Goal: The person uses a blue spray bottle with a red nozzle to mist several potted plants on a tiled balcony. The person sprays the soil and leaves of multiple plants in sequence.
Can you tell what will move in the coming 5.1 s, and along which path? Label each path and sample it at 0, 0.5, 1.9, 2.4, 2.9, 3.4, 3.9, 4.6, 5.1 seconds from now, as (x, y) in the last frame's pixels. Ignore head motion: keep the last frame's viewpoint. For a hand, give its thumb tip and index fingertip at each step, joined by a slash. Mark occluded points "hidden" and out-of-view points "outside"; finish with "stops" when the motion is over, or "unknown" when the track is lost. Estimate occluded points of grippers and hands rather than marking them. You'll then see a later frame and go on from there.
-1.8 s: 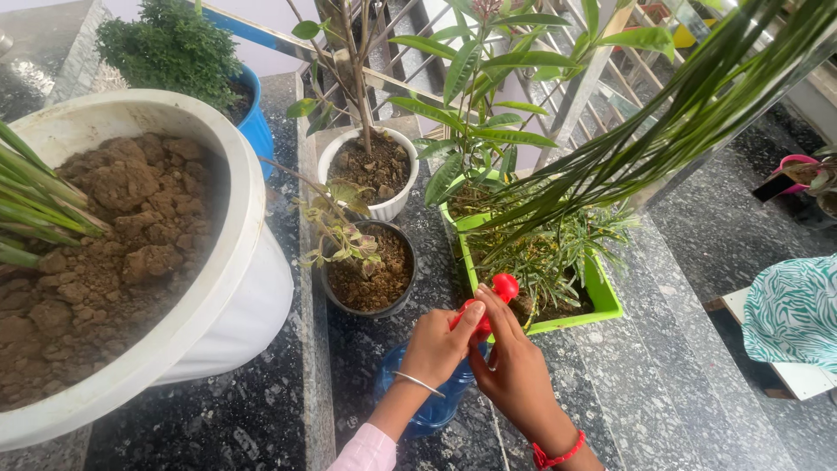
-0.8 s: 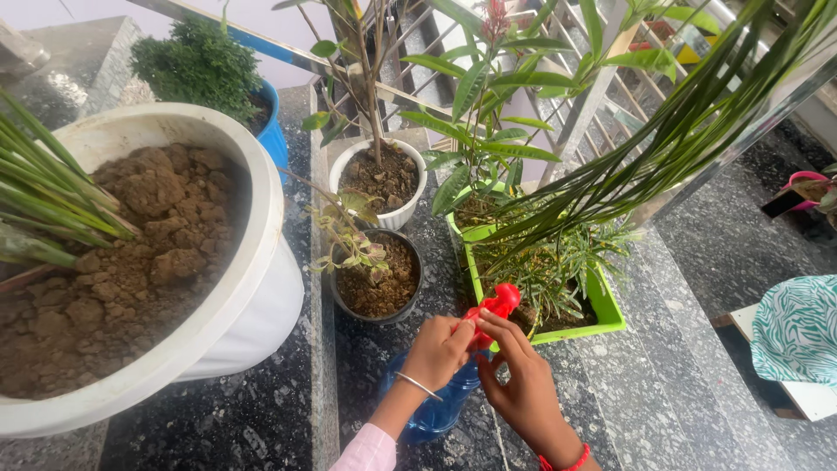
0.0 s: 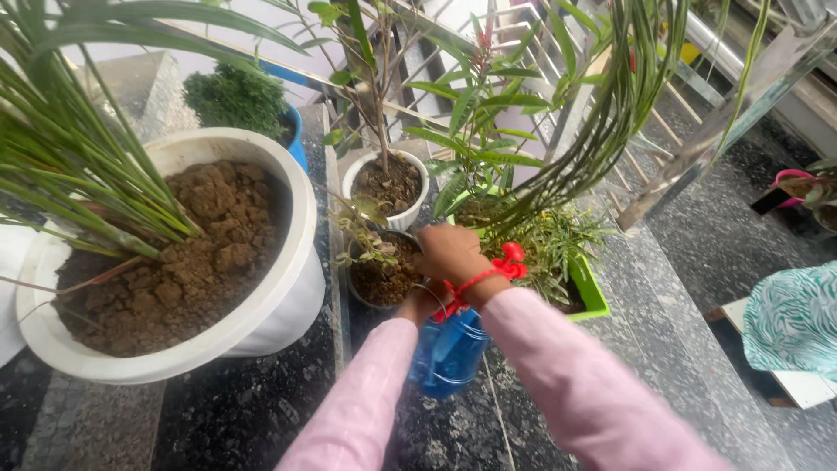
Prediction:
left hand: (467, 282)/(469, 297) (450, 293)/(448, 301) (460, 294)/(458, 301) (457, 296)/(456, 302) (437, 307)/(440, 305) (450, 293)/(454, 287) (449, 300)/(452, 292) stops
right hand: (418, 255)/(427, 247) (412, 276)/(421, 266) (418, 272)/(435, 269) (430, 271)/(450, 272) (426, 269)/(431, 262) (437, 286)/(446, 269) (427, 290)/(439, 283) stops

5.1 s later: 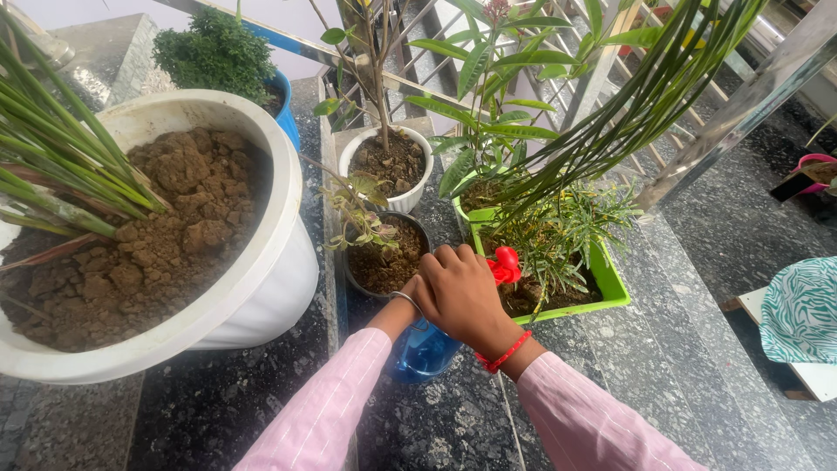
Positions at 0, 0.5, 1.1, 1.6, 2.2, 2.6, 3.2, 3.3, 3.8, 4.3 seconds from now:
left hand: (449, 285)/(451, 283) (449, 284)/(452, 283) (449, 292)/(451, 290) (452, 286)/(451, 294) (464, 256)/(461, 288) (490, 270)/(481, 301) (491, 268)/(478, 303) (489, 269)/(477, 302) (490, 265)/(475, 299) (493, 261)/(477, 298)
right hand: (418, 280)/(431, 275) (421, 279)/(433, 272) (420, 278)/(432, 273) (422, 276)/(428, 268) (457, 330)/(479, 300) (462, 318)/(483, 284) (460, 317)/(478, 288) stops

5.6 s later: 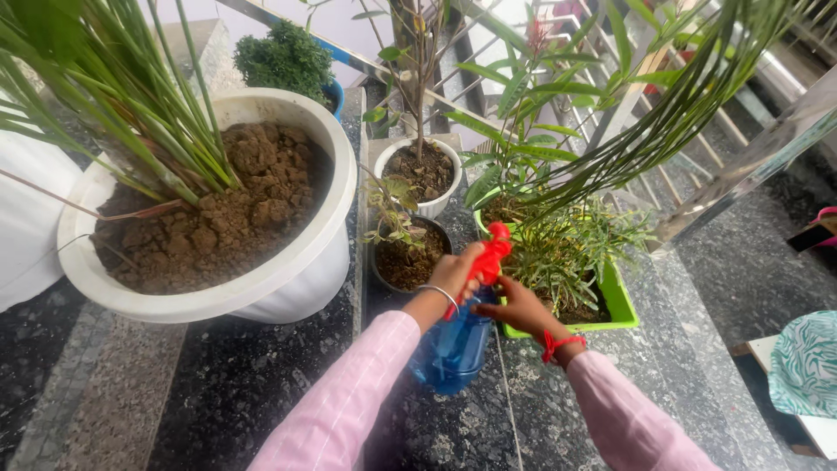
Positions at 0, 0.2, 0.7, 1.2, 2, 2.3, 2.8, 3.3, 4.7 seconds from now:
blue spray bottle with red nozzle: (463, 322) (468, 290) (500, 257) (486, 262) (494, 273) (492, 275) (489, 272) (484, 273) (493, 275)
left hand: (478, 244)/(478, 274) (488, 208)/(487, 237) (487, 183)/(510, 213) (495, 207)/(497, 228) (486, 196)/(486, 227) (481, 196)/(483, 228) (484, 199)/(485, 228) (478, 202)/(478, 233) (492, 201)/(487, 229)
right hand: (475, 308)/(486, 284) (493, 225)/(502, 253) (511, 180)/(499, 201) (503, 200)/(496, 209) (500, 199)/(498, 210) (497, 194)/(494, 208) (496, 198)/(496, 218) (490, 198)/(489, 221) (511, 190)/(504, 202)

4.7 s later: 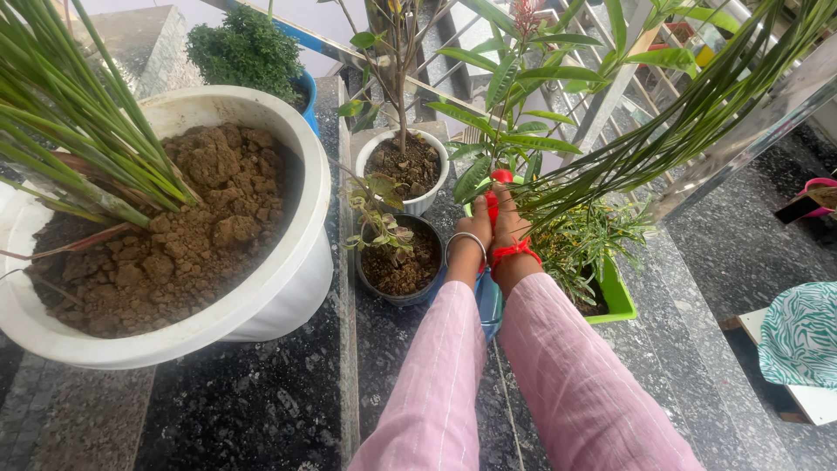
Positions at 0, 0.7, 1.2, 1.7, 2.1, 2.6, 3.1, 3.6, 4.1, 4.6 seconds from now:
left hand: (482, 196)/(478, 225) (486, 197)/(481, 226) (478, 200)/(481, 228) (489, 196)/(486, 223) (491, 197)/(483, 225) (487, 196)/(484, 224) (491, 195)/(486, 223) (490, 193)/(492, 223) stops
right hand: (502, 186)/(495, 197) (498, 191)/(490, 200) (489, 200)/(485, 206) (501, 193)/(495, 202) (504, 191)/(496, 206) (502, 198)/(494, 209) (506, 192)/(501, 198) (506, 188)/(500, 197) (500, 192)/(498, 195) (504, 187)/(500, 197)

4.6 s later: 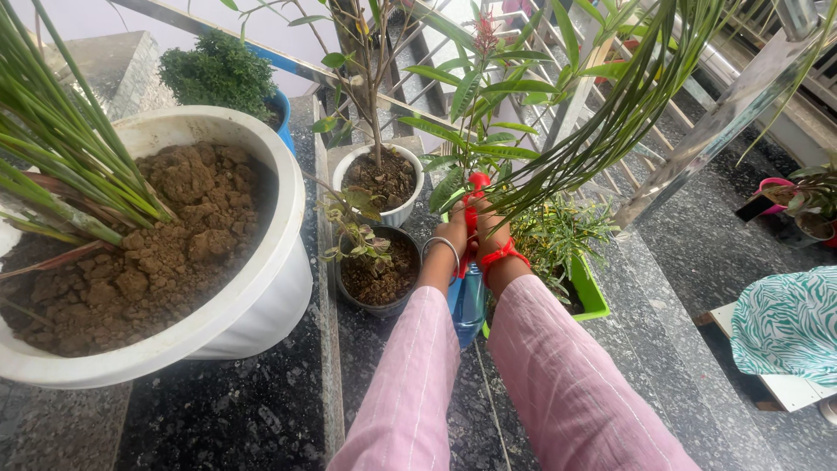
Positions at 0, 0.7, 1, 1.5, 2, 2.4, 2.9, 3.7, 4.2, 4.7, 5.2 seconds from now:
blue spray bottle with red nozzle: (468, 277) (473, 271) (471, 268) (463, 270) (466, 275) (467, 279) (467, 280) (464, 280) (445, 276) (444, 268) (438, 266)
left hand: (460, 200)/(473, 234) (468, 198)/(475, 228) (450, 206)/(444, 224) (438, 213)/(436, 234) (416, 218)/(426, 242) (412, 221)/(423, 245) (407, 223)/(419, 246) (395, 225)/(407, 242) (397, 235)/(389, 244) (402, 269)/(400, 269) (404, 264)/(401, 264)
right hand: (474, 196)/(471, 206) (483, 193)/(480, 194) (502, 195)/(489, 205) (482, 201)/(473, 205) (497, 197)/(484, 211) (492, 201)/(482, 209) (491, 205)/(479, 207) (468, 203)/(453, 204) (431, 199)/(442, 235) (444, 206)/(442, 222) (437, 203)/(437, 220)

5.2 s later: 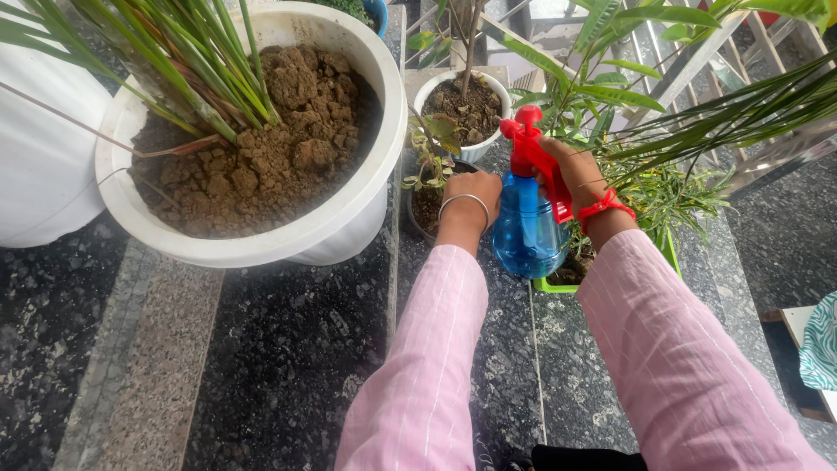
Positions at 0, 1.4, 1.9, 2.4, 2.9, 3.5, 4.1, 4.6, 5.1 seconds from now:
left hand: (490, 197)/(487, 197) (535, 186)/(504, 163) (549, 165)/(519, 148) (540, 168)/(503, 151) (538, 164)/(501, 145) (540, 164)/(503, 144) (538, 165)/(501, 148) (534, 164)/(506, 156) (536, 164)/(507, 156)

